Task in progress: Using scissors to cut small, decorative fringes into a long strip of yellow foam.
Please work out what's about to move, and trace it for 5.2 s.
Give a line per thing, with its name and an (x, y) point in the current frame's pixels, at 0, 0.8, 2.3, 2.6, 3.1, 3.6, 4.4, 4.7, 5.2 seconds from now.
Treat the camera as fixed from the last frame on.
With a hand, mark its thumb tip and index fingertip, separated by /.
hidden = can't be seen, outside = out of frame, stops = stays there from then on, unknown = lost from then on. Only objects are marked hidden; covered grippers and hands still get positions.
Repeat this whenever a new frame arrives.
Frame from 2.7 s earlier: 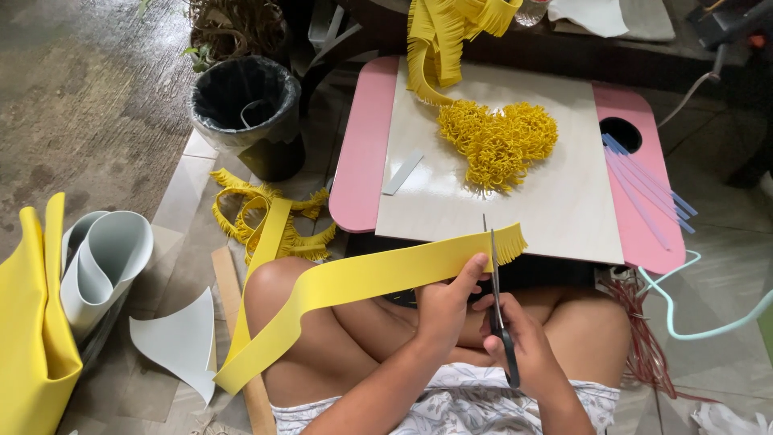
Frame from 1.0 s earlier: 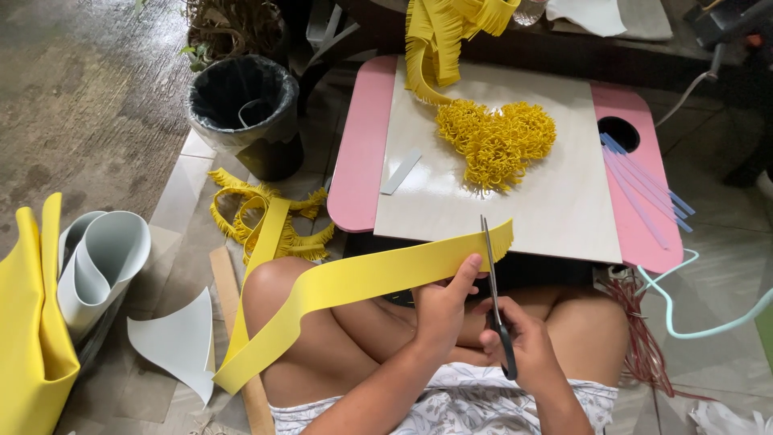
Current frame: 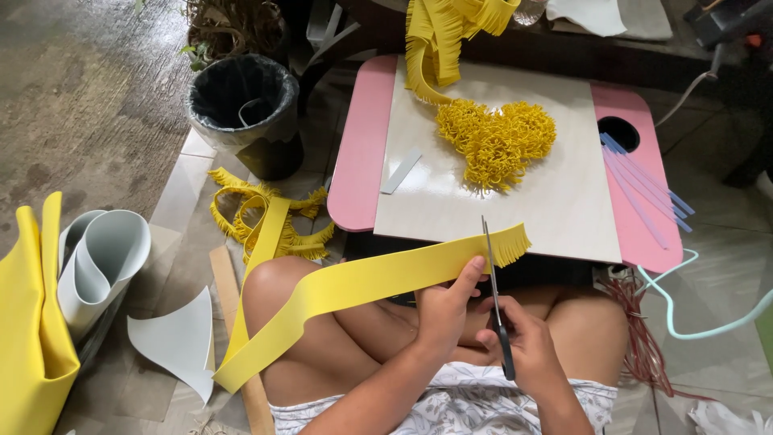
long yellow foam strip: (336, 288) (336, 283) (339, 299) (338, 297) (338, 296) (314, 288) (311, 305) stops
black-handled scissors: (495, 304) (495, 303) (496, 305) (497, 303) (497, 301) (511, 286) (517, 279) (493, 227) (441, 174)
left hand: (478, 264)/(477, 261) (474, 263)/(471, 256) (476, 265)/(478, 266) (478, 266)/(479, 266) (476, 264)/(476, 261) (433, 273)/(437, 257) (442, 304)/(449, 311) (444, 307)/(452, 314) (443, 309)/(452, 318)
right hand: (475, 335)/(483, 314) (478, 333)/(480, 312) (477, 334)/(479, 305) (477, 332)/(482, 312) (481, 331)/(481, 311) (486, 312)/(496, 281) (507, 300)/(496, 284) (475, 255)/(490, 227) (461, 198)/(457, 175)

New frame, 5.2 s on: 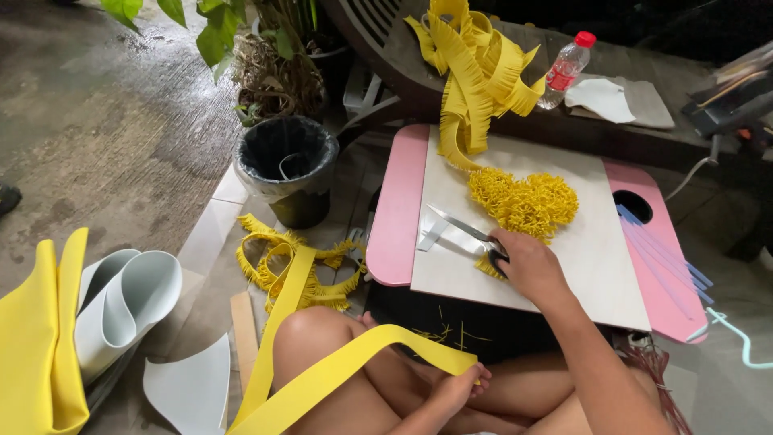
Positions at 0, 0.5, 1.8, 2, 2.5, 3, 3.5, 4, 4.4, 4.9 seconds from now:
long yellow foam strip: (341, 361) (355, 363) (360, 372) (376, 371) (393, 356) (407, 357) stops
black-handled scissors: (481, 237) (480, 241) (475, 329) (508, 359) (530, 388) (544, 399) stops
small fringed yellow foam piece: (488, 266) (493, 280) (443, 176) stops
left hand: (477, 368)/(486, 379) (478, 370)/(486, 383) (482, 370)/(468, 354) (477, 352)/(474, 353) (502, 328)/(498, 325) (531, 335)/(526, 329) stops
right hand: (500, 261)/(496, 239) (499, 264)/(492, 247) (473, 362)/(474, 332) (503, 387)/(507, 361) (523, 416)/(517, 393) (540, 431)/(520, 397) (533, 422)/(528, 403) (535, 424)/(529, 405) stops

